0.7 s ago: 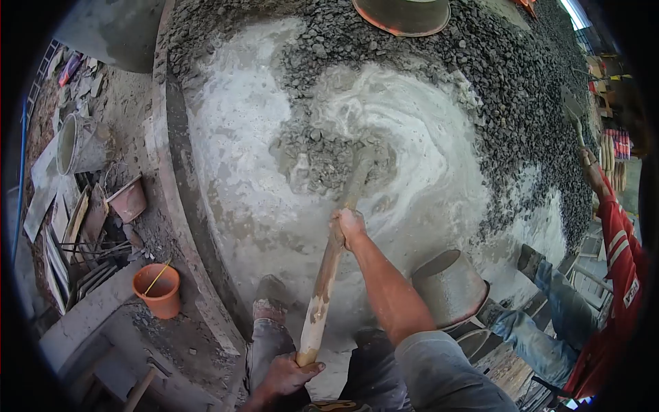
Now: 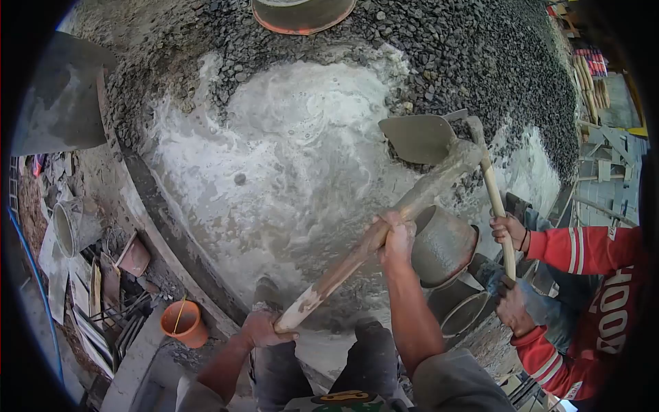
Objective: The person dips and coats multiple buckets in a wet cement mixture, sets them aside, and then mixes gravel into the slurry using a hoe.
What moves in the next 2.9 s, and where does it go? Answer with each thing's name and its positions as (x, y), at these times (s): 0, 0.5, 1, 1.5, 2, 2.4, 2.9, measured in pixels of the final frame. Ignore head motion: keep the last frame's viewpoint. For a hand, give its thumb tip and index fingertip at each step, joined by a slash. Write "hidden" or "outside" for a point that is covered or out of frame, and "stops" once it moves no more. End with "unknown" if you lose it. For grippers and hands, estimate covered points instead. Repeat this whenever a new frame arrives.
wooden-handled hoe: (383, 229) (362, 203) (358, 284) (388, 339) (408, 351) (373, 348) (333, 353)
cement-coated orange bucket: (443, 247) (443, 247) (443, 247) (443, 247) (435, 265) (424, 280) (429, 275)
left hand: (297, 339)/(286, 319) (359, 300)/(354, 309) (346, 383)/(339, 386) (317, 407)/(289, 394) outside (355, 400)/(343, 403) (315, 378)/(308, 386)
right hand: (386, 213)/(385, 211) (359, 168)/(357, 172) (352, 263)/(347, 264) (392, 324)/(390, 324) (390, 323)/(382, 322) (459, 363)/(458, 359) (465, 381)/(462, 377)

